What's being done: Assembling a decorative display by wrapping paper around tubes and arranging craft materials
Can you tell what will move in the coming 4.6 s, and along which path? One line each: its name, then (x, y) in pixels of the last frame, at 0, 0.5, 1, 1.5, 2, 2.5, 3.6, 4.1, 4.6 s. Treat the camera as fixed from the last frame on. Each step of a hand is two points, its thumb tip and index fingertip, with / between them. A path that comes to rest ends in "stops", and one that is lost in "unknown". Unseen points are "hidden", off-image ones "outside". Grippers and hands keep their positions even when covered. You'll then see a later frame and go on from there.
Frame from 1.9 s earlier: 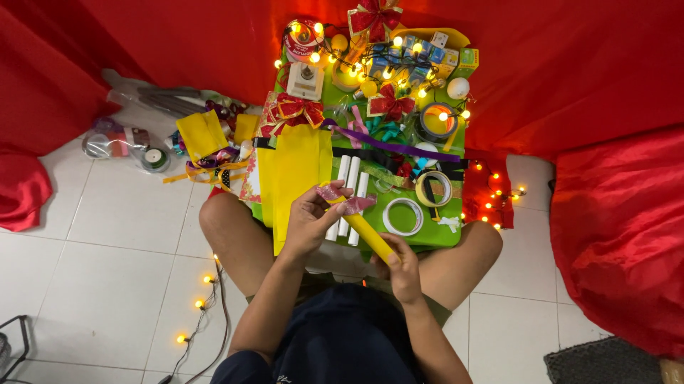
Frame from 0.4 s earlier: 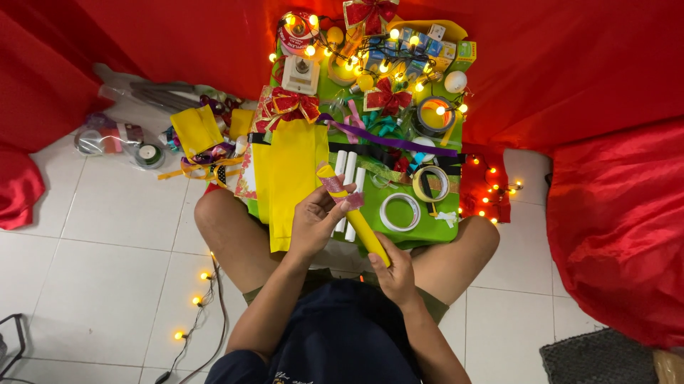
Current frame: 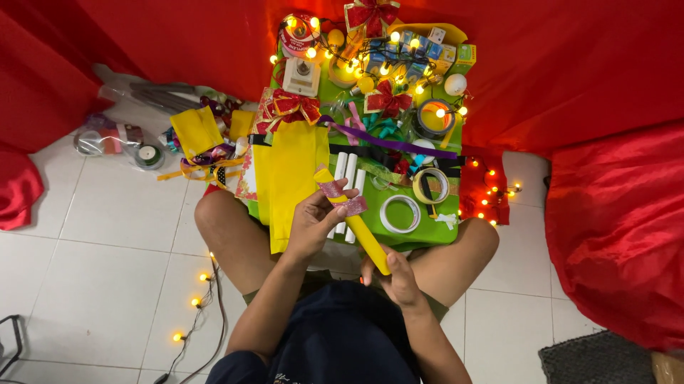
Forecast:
yellow tube with pink ribbon: (353, 221) (357, 220) (350, 216) (348, 217) (351, 212) (351, 215) (344, 211) stops
left hand: (346, 210)/(343, 182) (355, 213)/(352, 187) (349, 212)/(347, 187) (347, 212)/(347, 186) (350, 213)/(349, 186) (351, 215)/(350, 188) (352, 221)/(351, 193) stops
right hand: (394, 252)/(359, 245) (376, 257)/(367, 237) (370, 255)/(363, 237) (378, 251)/(354, 247) (375, 252)/(357, 244) (382, 248)/(359, 242) (372, 249)/(364, 229) (375, 246)/(354, 248) (381, 248)/(354, 244)

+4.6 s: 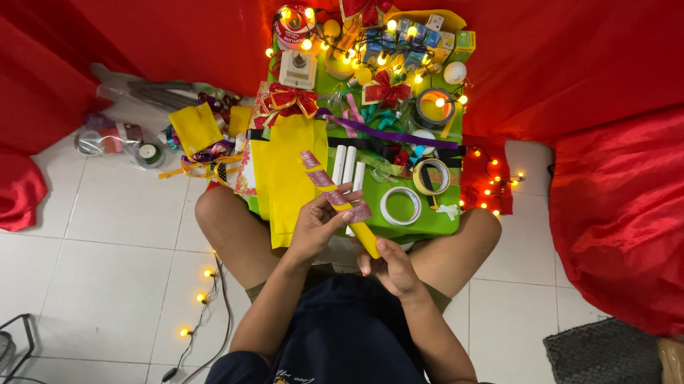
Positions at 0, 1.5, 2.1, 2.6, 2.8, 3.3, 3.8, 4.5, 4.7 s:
yellow tube with pink ribbon: (342, 205) (338, 201) (336, 197) (338, 191) (338, 192) (337, 191) (335, 193) (329, 193) (329, 193)
left hand: (351, 216)/(350, 187) (354, 215)/(351, 186) (352, 217)/(349, 186) (357, 217)/(352, 186) (359, 219)/(353, 187) (362, 221)/(355, 186) stops
right hand: (381, 241)/(355, 238) (377, 236)/(359, 229) (384, 235)/(365, 223) (370, 240)/(364, 223) (365, 241)/(365, 221) (368, 240)/(362, 223) (375, 237)/(365, 225) (369, 236)/(368, 221) (368, 235)/(373, 216)

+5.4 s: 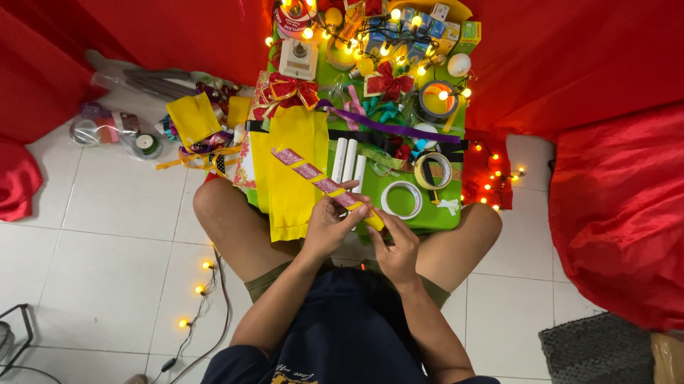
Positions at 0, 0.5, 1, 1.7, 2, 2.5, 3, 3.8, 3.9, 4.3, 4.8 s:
yellow tube with pink ribbon: (327, 187) (324, 189) (322, 189) (315, 157) (295, 143) (286, 143) (287, 148) stops
left hand: (365, 212)/(356, 184) (365, 209)/(354, 182) (365, 206)/(353, 181) (343, 191)/(343, 168) (302, 168)/(291, 159) (283, 177)/(283, 174) (302, 179)/(304, 175) (354, 206)/(361, 198) (356, 207)/(363, 198) (361, 207)/(367, 198) (350, 207)/(355, 199)
right hand: (368, 226)/(373, 208) (365, 225)/(371, 206) (368, 209)/(370, 202) (341, 200)/(340, 192) (334, 170)/(332, 158) (324, 145)/(319, 137) (359, 142)/(355, 130) (460, 204)/(463, 190) (457, 205)/(457, 190) (431, 196)/(442, 195) (433, 194)/(447, 186)

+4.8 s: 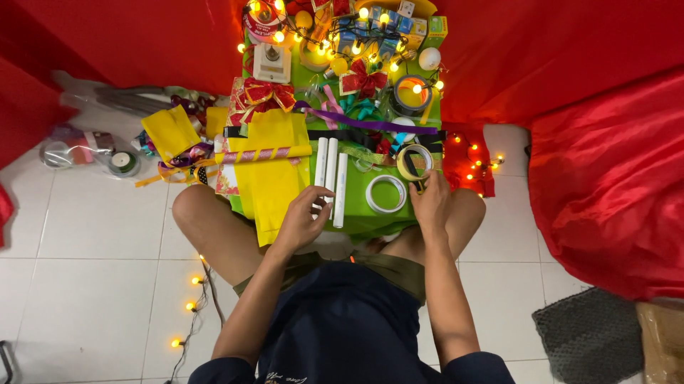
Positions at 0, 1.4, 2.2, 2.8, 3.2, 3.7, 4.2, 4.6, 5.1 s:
yellow masking tape roll: (415, 162) (362, 201) (361, 191) (360, 193) (392, 176) (436, 150) (426, 157) stops
white tape roll: (386, 194) (386, 194) (386, 194) (386, 194) (386, 194) (386, 194) (386, 194) (388, 192) (369, 199)
left hand: (329, 206)/(334, 197) (336, 207)/(330, 181) (341, 203)/(342, 197) (344, 207)/(342, 197) (356, 223)/(361, 214) (329, 229)/(337, 222) (333, 225)/(339, 216) (342, 225)/(348, 218) (354, 217)/(344, 194)
right hand: (412, 187)/(424, 178) (371, 218)/(374, 195) (356, 210)/(357, 198) (358, 209)/(360, 197) (398, 189)/(407, 174) (432, 175)/(436, 165) (410, 180)/(414, 170) (399, 187)/(403, 181) (384, 203)/(397, 196)

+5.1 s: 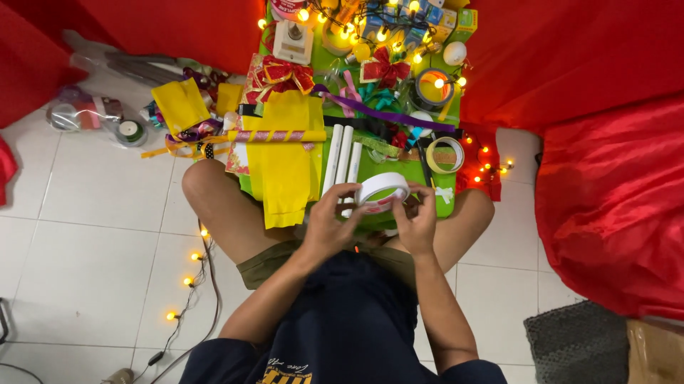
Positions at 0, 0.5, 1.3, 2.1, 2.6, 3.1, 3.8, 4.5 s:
white tape roll: (383, 193) (367, 193) (375, 185) (382, 183) (381, 184) (381, 183) (354, 189) (331, 188)
left hand: (366, 210)/(359, 185) (343, 198)/(357, 187) (346, 210)/(362, 194) (351, 196)/(359, 188) (361, 204)/(363, 194) (362, 210)/(363, 193) (344, 192)/(357, 195) (324, 195)/(337, 190)
right hand: (396, 199)/(410, 193) (367, 219)/(370, 210) (365, 208)/(367, 200) (367, 205)/(372, 198) (369, 206)/(370, 199) (367, 206)/(372, 200) (352, 216)/(360, 205) (422, 183)/(428, 177)

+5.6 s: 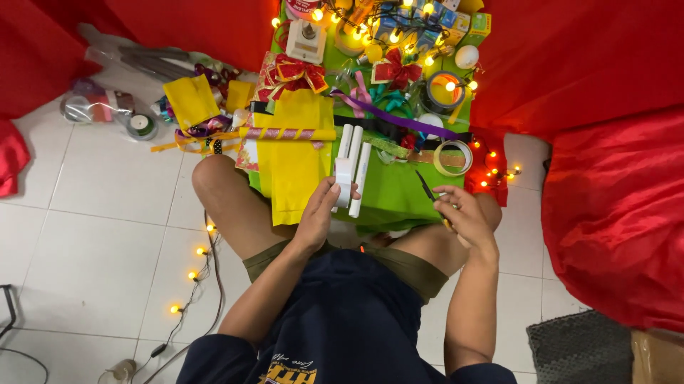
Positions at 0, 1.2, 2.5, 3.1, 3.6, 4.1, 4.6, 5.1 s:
white tape roll: (343, 182) (355, 180) (354, 178) (356, 183) stops
black scissors: (433, 198) (416, 233) (415, 227) (411, 227) (402, 226) stops
left hand: (334, 185)/(352, 185) (346, 196)/(361, 191) (357, 208)/(364, 191) (359, 215)/(365, 199) (360, 212)/(365, 196) (356, 210)/(363, 194) stops
right hand: (437, 204)/(436, 188) (422, 249)/(414, 228) (417, 233)/(407, 217) (415, 231)/(403, 217) (410, 229)/(399, 215) stops

